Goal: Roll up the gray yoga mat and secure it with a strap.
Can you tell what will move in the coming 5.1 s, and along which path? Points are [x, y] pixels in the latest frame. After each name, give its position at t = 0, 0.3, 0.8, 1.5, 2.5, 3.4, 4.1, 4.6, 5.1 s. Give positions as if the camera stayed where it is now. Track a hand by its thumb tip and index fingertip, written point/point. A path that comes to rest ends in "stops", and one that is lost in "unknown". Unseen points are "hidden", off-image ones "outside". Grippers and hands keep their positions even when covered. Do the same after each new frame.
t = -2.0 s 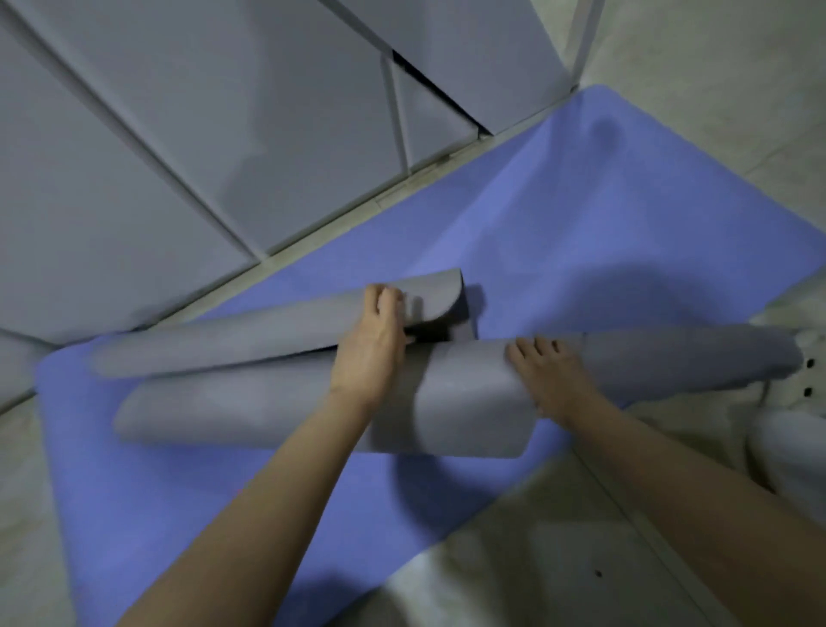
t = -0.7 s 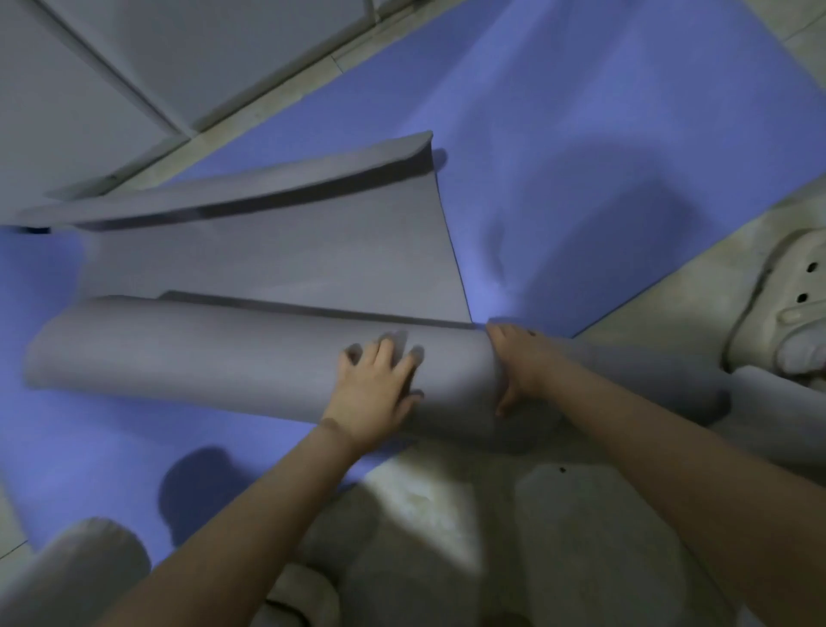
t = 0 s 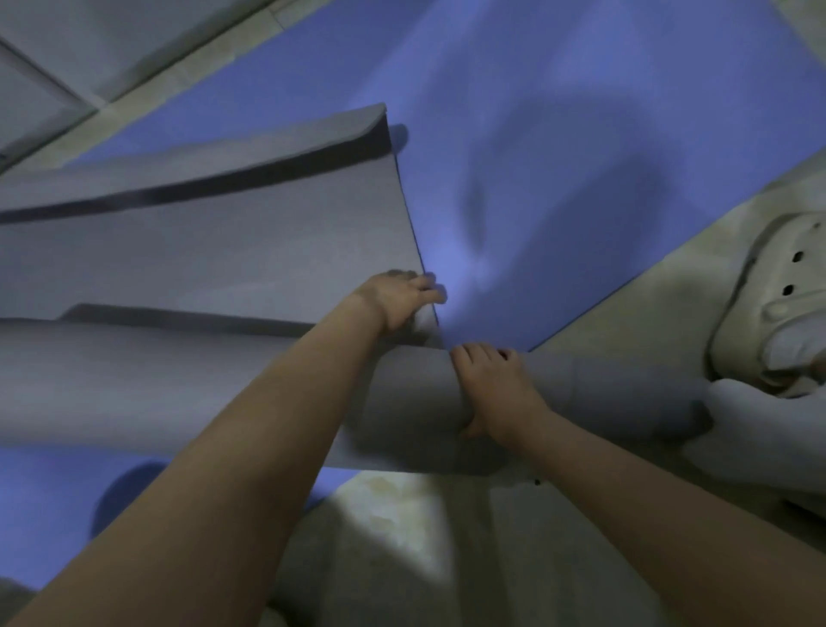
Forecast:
gray yoga mat: [374, 394] [400, 394] [365, 339] [277, 347] [356, 289] [275, 316] [352, 309] [351, 288] [359, 330]
left hand: [416, 308]/[447, 286] [432, 301]/[440, 292] [390, 209]/[392, 197] [382, 377]/[366, 335] [326, 345]/[338, 250] [344, 389]/[381, 299] [326, 374]/[310, 268] [318, 326]/[320, 229] [306, 362]/[325, 275]
right hand: [459, 420]/[450, 352] [463, 415]/[452, 345] [468, 373]/[450, 303] [465, 384]/[449, 311] [437, 335]/[424, 253] [446, 383]/[414, 319] [437, 335]/[430, 250] [401, 343]/[401, 241] [405, 370]/[395, 285]

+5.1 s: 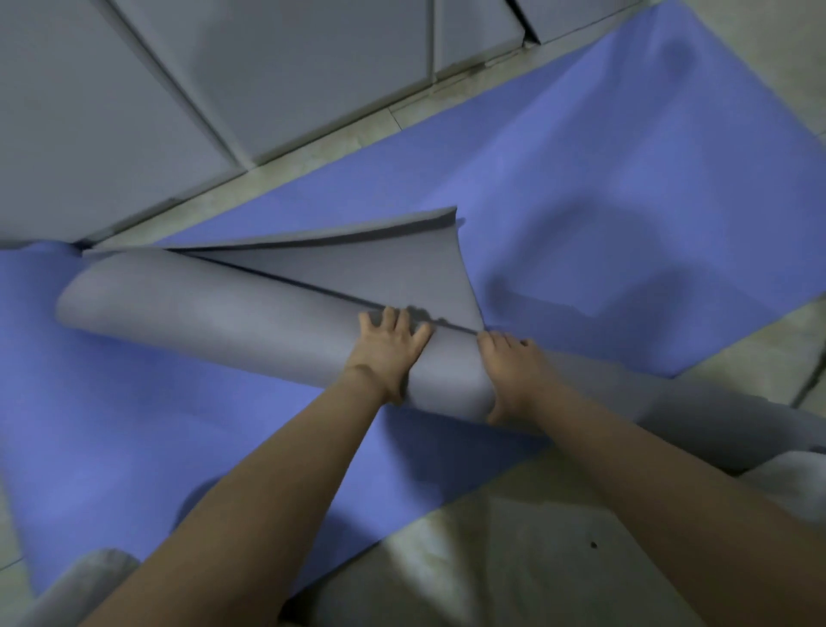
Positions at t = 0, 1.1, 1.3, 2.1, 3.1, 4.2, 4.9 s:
gray yoga mat: [445, 368] [429, 342] [430, 325] [438, 388] [427, 387] [706, 93] hidden
left hand: [397, 390]/[422, 318] [391, 390]/[405, 310] [392, 351]/[414, 274] [401, 424]/[416, 339] [388, 324]/[384, 317] [379, 224]/[431, 93] unknown
right hand: [482, 410]/[479, 333] [469, 390]/[468, 291] [457, 400]/[469, 299] [473, 392]/[486, 341] [460, 383]/[462, 409] outside/[774, 130] unknown

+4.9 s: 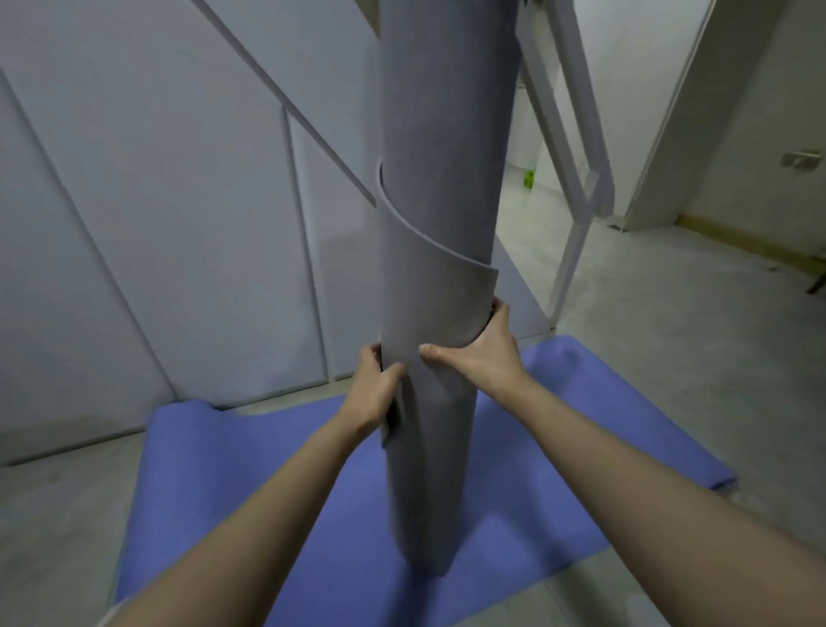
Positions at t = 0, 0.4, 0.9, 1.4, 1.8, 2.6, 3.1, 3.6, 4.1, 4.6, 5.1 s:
gray yoga mat: [436, 291] [397, 300] [411, 295] [453, 301] [475, 291] [493, 292] [463, 319] [472, 302] [501, 402] [527, 428] [498, 445]
left hand: [400, 370]/[390, 351] [368, 331]/[367, 290] [357, 247]/[364, 260] [401, 303]/[412, 303] [451, 217]/[423, 223] [503, 193]/[436, 178] [443, 304]/[417, 278] [418, 160]/[460, 172] [480, 258]/[468, 251] [499, 331]/[479, 327] [480, 226]/[476, 245]
right hand: [419, 347]/[477, 298] [396, 378]/[448, 307] [411, 364]/[441, 332] [499, 335]/[478, 349] [524, 295]/[499, 300] [548, 190]/[510, 218] [514, 261]/[484, 270] [530, 252]/[496, 280] [556, 310]/[510, 337] [564, 322]/[528, 345] [513, 349]/[499, 352]

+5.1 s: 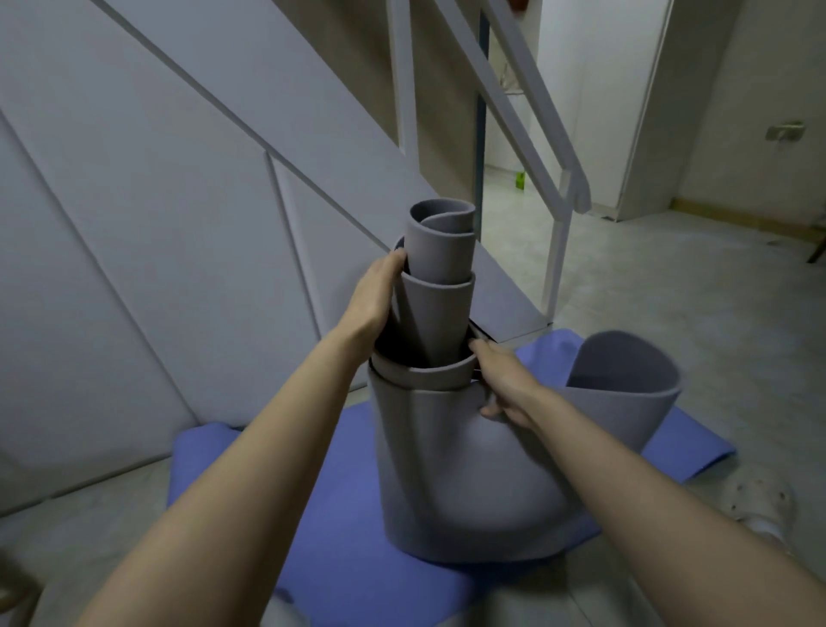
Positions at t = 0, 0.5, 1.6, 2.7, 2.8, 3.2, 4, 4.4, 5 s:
gray yoga mat: [458, 427] [454, 440] [441, 433] [434, 445] [432, 445] [409, 389] [458, 442] [474, 455] [489, 477]
left hand: [414, 245]/[423, 259] [397, 293]/[410, 302] [366, 288]/[359, 286] [363, 317]/[355, 355] [374, 348]/[350, 364] [331, 304]/[332, 308] [426, 447]/[413, 429] [502, 477]/[470, 452] [573, 549]/[522, 513]
right hand: [471, 344]/[461, 348] [475, 294]/[441, 331] [398, 278]/[417, 311] [439, 335]/[436, 347] [432, 336]/[429, 348] [425, 277]/[414, 280] [494, 426]/[497, 411] [527, 430]/[511, 409] [528, 482]/[578, 467]

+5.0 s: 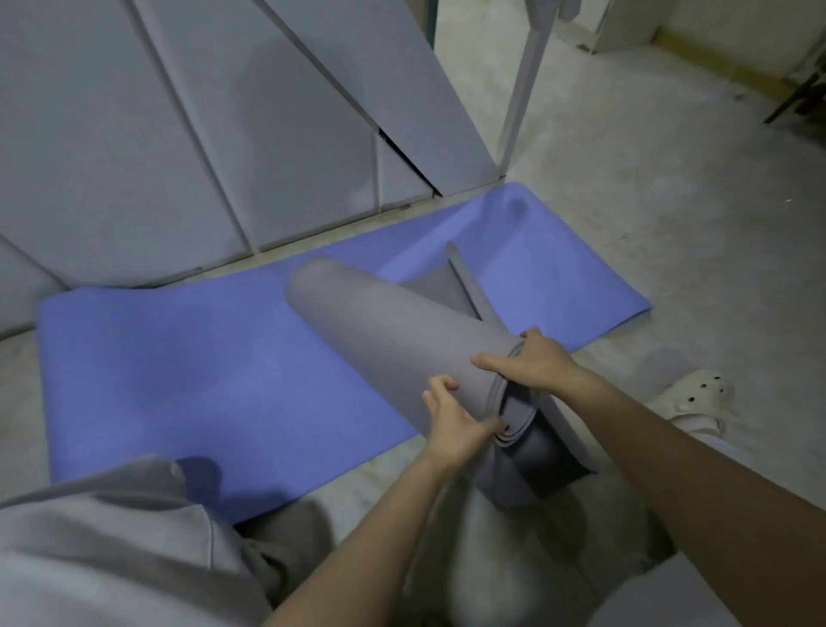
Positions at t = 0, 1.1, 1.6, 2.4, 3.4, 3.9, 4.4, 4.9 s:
gray yoga mat: [426, 352] [382, 387] [397, 294] [354, 343] [365, 428] [380, 399] [385, 380] [407, 352]
left hand: [509, 421]/[459, 388] [383, 419]/[366, 454] [384, 316]/[391, 341] [374, 398]/[343, 353] [373, 502]/[403, 451] [389, 443]/[393, 426] [382, 450]/[410, 394] [393, 386]/[406, 369]
right hand: [469, 357]/[523, 338] [390, 473]/[420, 465] [425, 393]/[446, 364] [457, 463]/[458, 411] [455, 528]/[457, 494] [431, 515]/[440, 449] [458, 445]/[444, 413] [459, 432]/[469, 371]

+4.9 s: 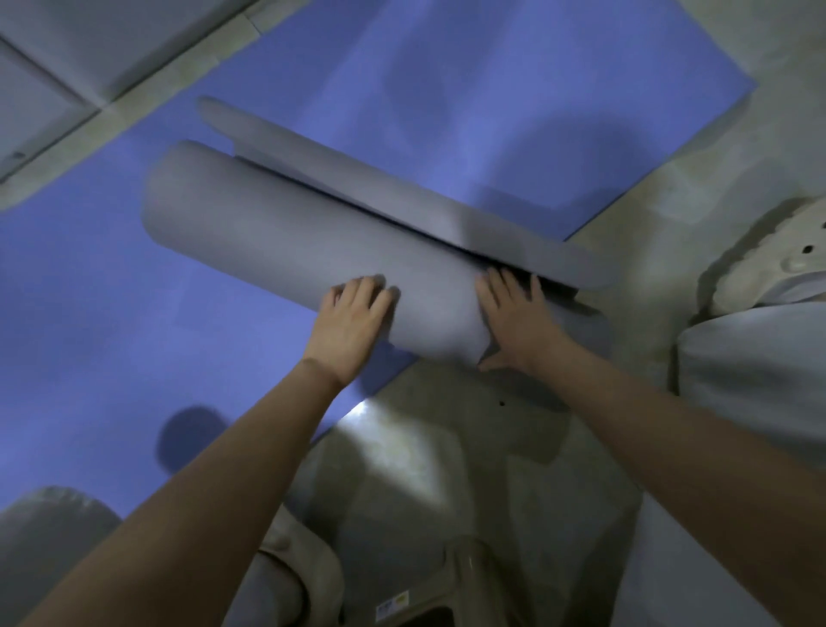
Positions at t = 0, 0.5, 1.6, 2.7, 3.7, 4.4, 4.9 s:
gray yoga mat: [381, 259] [399, 217] [386, 335] [374, 284] hidden hidden hidden
left hand: [370, 317]/[385, 288] [415, 258]/[416, 190] [323, 310]/[309, 325] [271, 237]/[295, 250] unknown
right hand: [476, 364]/[482, 269] [450, 315]/[447, 229] [430, 380]/[435, 328] [368, 295]/[408, 229] [122, 419]/[30, 143] unknown

